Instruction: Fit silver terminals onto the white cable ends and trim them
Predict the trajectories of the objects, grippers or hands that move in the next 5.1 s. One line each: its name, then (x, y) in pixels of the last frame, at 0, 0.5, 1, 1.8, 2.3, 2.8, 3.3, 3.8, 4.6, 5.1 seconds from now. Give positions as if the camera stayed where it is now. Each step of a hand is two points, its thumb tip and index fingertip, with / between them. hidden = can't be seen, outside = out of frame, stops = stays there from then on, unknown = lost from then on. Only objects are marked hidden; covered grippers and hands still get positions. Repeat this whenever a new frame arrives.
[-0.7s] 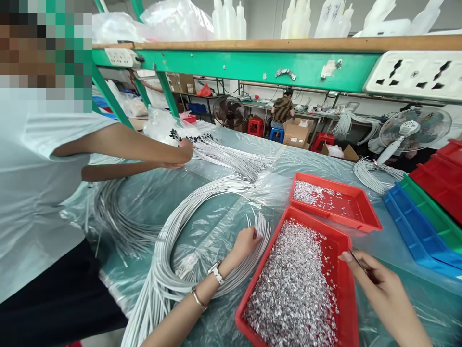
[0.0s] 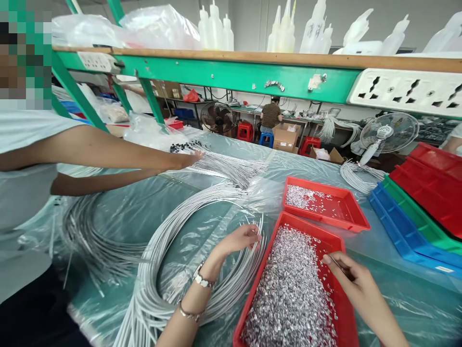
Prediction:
small dark metal snips: (339, 265) (324, 273) (336, 280) (336, 283) (323, 280) (318, 282) (318, 284) (321, 291) (346, 287) (342, 283)
pair of white cables: (258, 231) (293, 258) (302, 272) (302, 273) (300, 273) (300, 277) (303, 285) (304, 284) (309, 288) (308, 291)
left hand: (267, 236)/(265, 241) (291, 261)/(293, 276) (301, 272)/(301, 299) (305, 279)/(294, 292) (302, 280)/(294, 294) (306, 282)/(310, 290) (307, 287)/(314, 298) (305, 280)/(311, 296) (310, 287)/(311, 310) (312, 286)/(311, 312)
right hand: (323, 260)/(330, 274) (307, 266)/(303, 261) (311, 268)/(310, 275) (311, 273)/(310, 279) (322, 279)/(308, 271) (317, 284)/(305, 282) (315, 289)/(306, 272) (318, 295)/(309, 275) (322, 289)/(322, 294) (322, 303)/(324, 299)

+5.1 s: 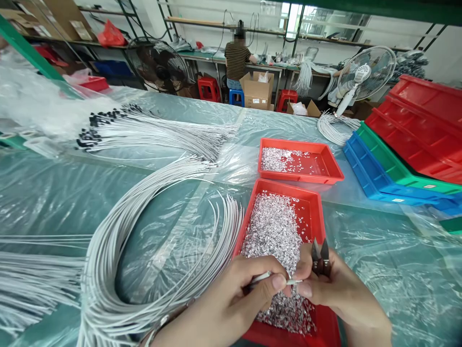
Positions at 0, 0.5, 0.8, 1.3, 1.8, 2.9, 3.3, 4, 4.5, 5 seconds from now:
small dark metal snips: (320, 261) (316, 255) (320, 257) (329, 263) (329, 264) (325, 243) (329, 247) (324, 263) (304, 261) (290, 263)
pair of white cables: (280, 280) (280, 276) (282, 278) (282, 275) (280, 268) (278, 293) (274, 281) (279, 269) (273, 278) (267, 274)
left hand: (284, 276)/(284, 302) (285, 273)/(289, 298) (287, 272)/(292, 300) (288, 274)/(286, 296) (286, 268)/(282, 287) (295, 304)/(291, 315) (293, 289)/(290, 300) (277, 257)/(282, 262) (277, 267)/(277, 282) (273, 264)/(270, 276)
right hand: (297, 296)/(300, 283) (298, 285)/(300, 278) (297, 285)/(298, 281) (295, 275)/(296, 279) (294, 266)/(295, 274) (300, 238)/(301, 247) (302, 245)/(310, 259) (293, 264)/(296, 273) (310, 259)/(294, 291) (282, 262)/(276, 278)

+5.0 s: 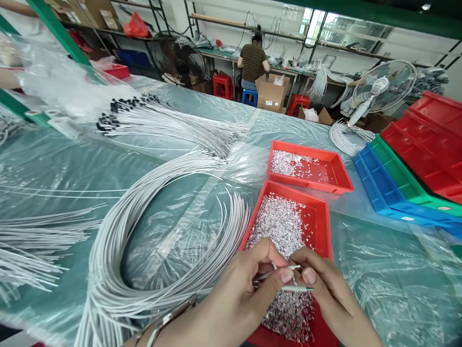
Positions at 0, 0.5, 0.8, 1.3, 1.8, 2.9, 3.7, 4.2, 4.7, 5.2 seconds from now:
small dark metal snips: (304, 269) (302, 273) (301, 273) (303, 281) (333, 278) (330, 271) (328, 272) (329, 274) (337, 276) (336, 273)
pair of white cables: (283, 278) (285, 280) (285, 280) (288, 289) (294, 294) (296, 297) (295, 306) (295, 305) (293, 289) (294, 285)
left hand: (289, 268)/(285, 280) (288, 271)/(289, 280) (285, 273)/(290, 283) (289, 281)/(287, 298) (289, 284)/(293, 299) (292, 283)/(296, 293) (304, 298)/(295, 308) (305, 299)/(296, 310) (297, 278)/(291, 293) (295, 274)/(292, 291)
right hand: (297, 267)/(288, 282) (298, 268)/(286, 265) (296, 272)/(287, 264) (301, 273)/(290, 267) (307, 286)/(302, 284) (310, 303)/(310, 291) (312, 311)/(308, 295) (303, 317)/(311, 299) (294, 287)/(301, 289) (299, 277)/(299, 280)

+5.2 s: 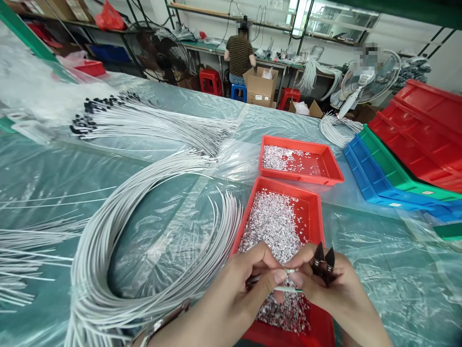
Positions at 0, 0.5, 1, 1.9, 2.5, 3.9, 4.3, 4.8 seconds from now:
small dark metal snips: (323, 265) (325, 262) (321, 256) (321, 266) (290, 266) stops
left hand: (283, 270)/(281, 287) (278, 268)/(283, 278) (285, 266)/(283, 284) (283, 260)/(274, 283) (280, 264)/(272, 287) (280, 271)/(277, 284) (277, 272)/(280, 282) (278, 275)/(285, 276)
right hand: (287, 272)/(288, 275) (287, 267)/(291, 277) (287, 265)/(295, 272) (290, 269)/(289, 255) (290, 268)/(276, 275) (289, 272)/(278, 271) (290, 269)/(277, 264) (288, 266)/(276, 260)

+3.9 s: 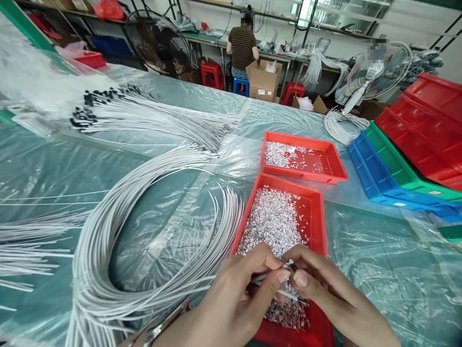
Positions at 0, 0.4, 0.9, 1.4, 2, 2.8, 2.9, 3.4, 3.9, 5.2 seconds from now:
small dark metal snips: (292, 269) (291, 268) (292, 267) (292, 269) (298, 281) (325, 266) (327, 265) (326, 260) (323, 252) (304, 271)
pair of white cables: (279, 283) (281, 280) (284, 273) (286, 276) (287, 287) (288, 287) (289, 286) (290, 281) (289, 275) (285, 279)
left hand: (282, 272)/(278, 285) (278, 273)/(282, 283) (280, 276)/(287, 276) (280, 273)/(286, 277) (281, 280)/(282, 284) (279, 278)/(285, 291) (277, 279)/(285, 290) (283, 279)/(290, 283) (283, 271)/(289, 279) (280, 271)/(283, 273)
right hand: (291, 272)/(280, 271) (293, 270)/(278, 264) (291, 267)/(278, 260) (295, 273)/(282, 263) (302, 281)/(286, 271) (294, 275)/(294, 277) (292, 277)/(296, 278) (290, 279)/(301, 278) (290, 266)/(300, 271) (307, 274)/(290, 283)

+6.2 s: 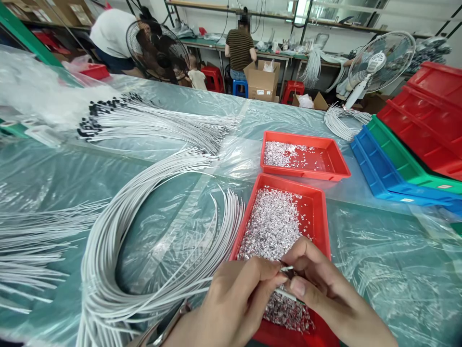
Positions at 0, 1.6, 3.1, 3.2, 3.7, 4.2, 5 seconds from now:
small dark metal snips: (292, 275) (292, 273) (302, 273) (311, 266) (325, 272) (325, 263) (322, 254)
pair of white cables: (279, 283) (284, 284) (279, 294) (280, 295) (287, 286) (290, 278) (290, 270)
left hand: (275, 276)/(277, 285) (272, 295)/(285, 282) (268, 290)/(270, 282) (269, 290)/(272, 282) (277, 289)/(283, 288) unknown
right hand: (290, 281)/(284, 275) (294, 282)/(290, 279) (305, 281)/(287, 264) (311, 274)/(291, 259) (289, 278)/(291, 281) (290, 270)/(292, 274) (289, 264)/(299, 272)

